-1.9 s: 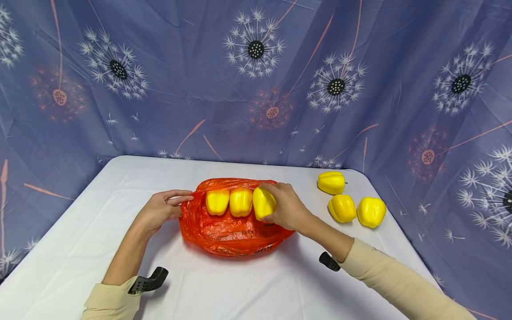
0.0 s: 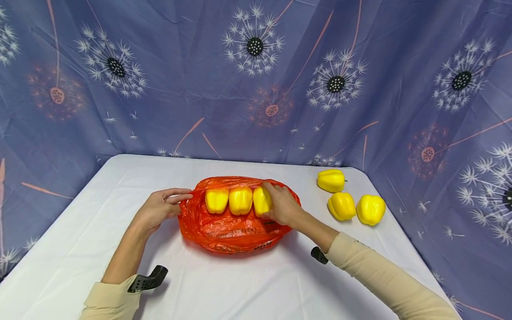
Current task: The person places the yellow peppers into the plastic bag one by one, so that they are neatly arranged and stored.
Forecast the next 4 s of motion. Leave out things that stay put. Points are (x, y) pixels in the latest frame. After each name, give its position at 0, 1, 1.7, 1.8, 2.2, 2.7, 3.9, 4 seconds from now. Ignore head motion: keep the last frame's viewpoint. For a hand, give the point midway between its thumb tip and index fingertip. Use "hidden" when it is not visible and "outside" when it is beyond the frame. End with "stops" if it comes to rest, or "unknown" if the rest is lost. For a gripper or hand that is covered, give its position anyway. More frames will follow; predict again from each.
right hand: (260, 201) (263, 201) (264, 200) (264, 200) (264, 200) (267, 192) (306, 182) (308, 182)

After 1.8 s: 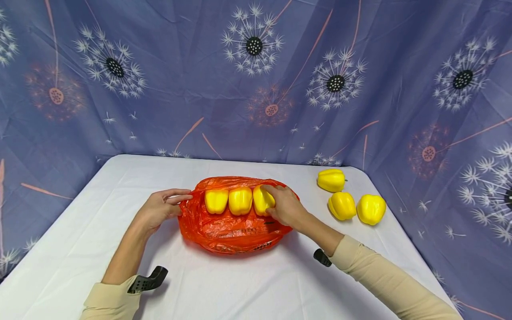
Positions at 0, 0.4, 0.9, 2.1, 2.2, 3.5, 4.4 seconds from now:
right hand: (263, 200) (263, 200) (267, 192) (305, 182) (308, 182) (335, 194) (343, 205)

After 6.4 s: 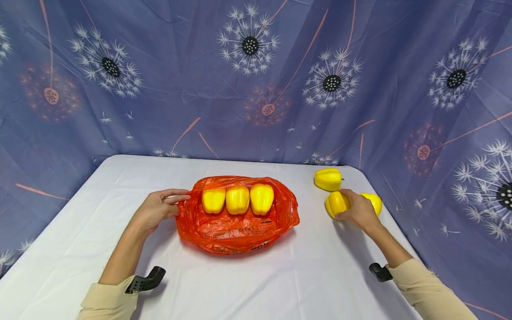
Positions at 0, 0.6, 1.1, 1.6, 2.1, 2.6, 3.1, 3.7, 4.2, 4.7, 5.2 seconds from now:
yellow bell pepper: (338, 204) (337, 205) (332, 199) (323, 190) (308, 184) (288, 187) (262, 193) (239, 205) (226, 214) (221, 220) (216, 223)
right hand: (340, 205) (340, 205) (334, 200) (326, 192) (310, 184) (288, 187) (261, 194) (238, 207) (225, 216) (219, 221) (214, 223)

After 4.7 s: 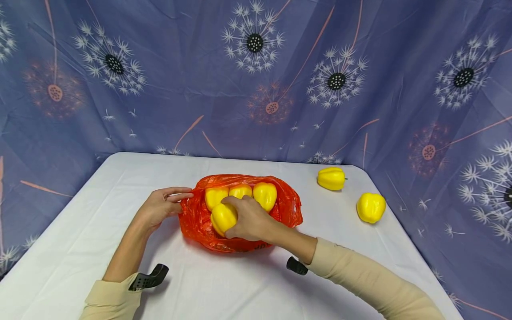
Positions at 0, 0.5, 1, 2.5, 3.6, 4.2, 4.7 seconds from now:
right hand: (222, 220) (218, 222) (216, 223) (215, 217) (271, 190) (330, 184) (360, 189)

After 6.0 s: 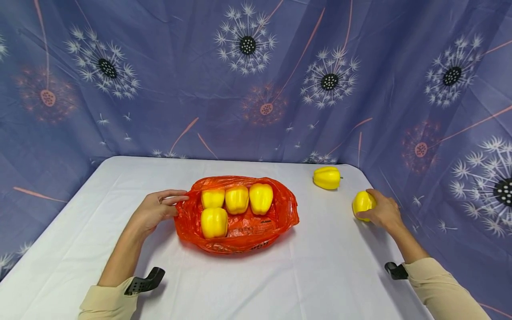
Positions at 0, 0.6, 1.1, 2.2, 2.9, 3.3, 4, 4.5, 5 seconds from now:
yellow bell pepper: (365, 206) (361, 200) (345, 191) (305, 181) (279, 188) (264, 201) (248, 215) (243, 221) (241, 223)
right hand: (366, 204) (363, 197) (344, 189) (302, 181) (275, 190) (260, 202) (242, 217) (237, 225) (236, 227)

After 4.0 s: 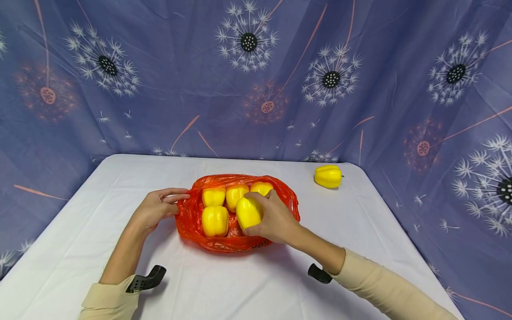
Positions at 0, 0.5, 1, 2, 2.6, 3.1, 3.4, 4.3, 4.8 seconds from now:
yellow bell pepper: (249, 213) (244, 220) stops
right hand: (243, 216) (238, 223) (237, 225) (236, 222) (239, 220) (238, 219) (244, 211) (294, 171) (317, 164)

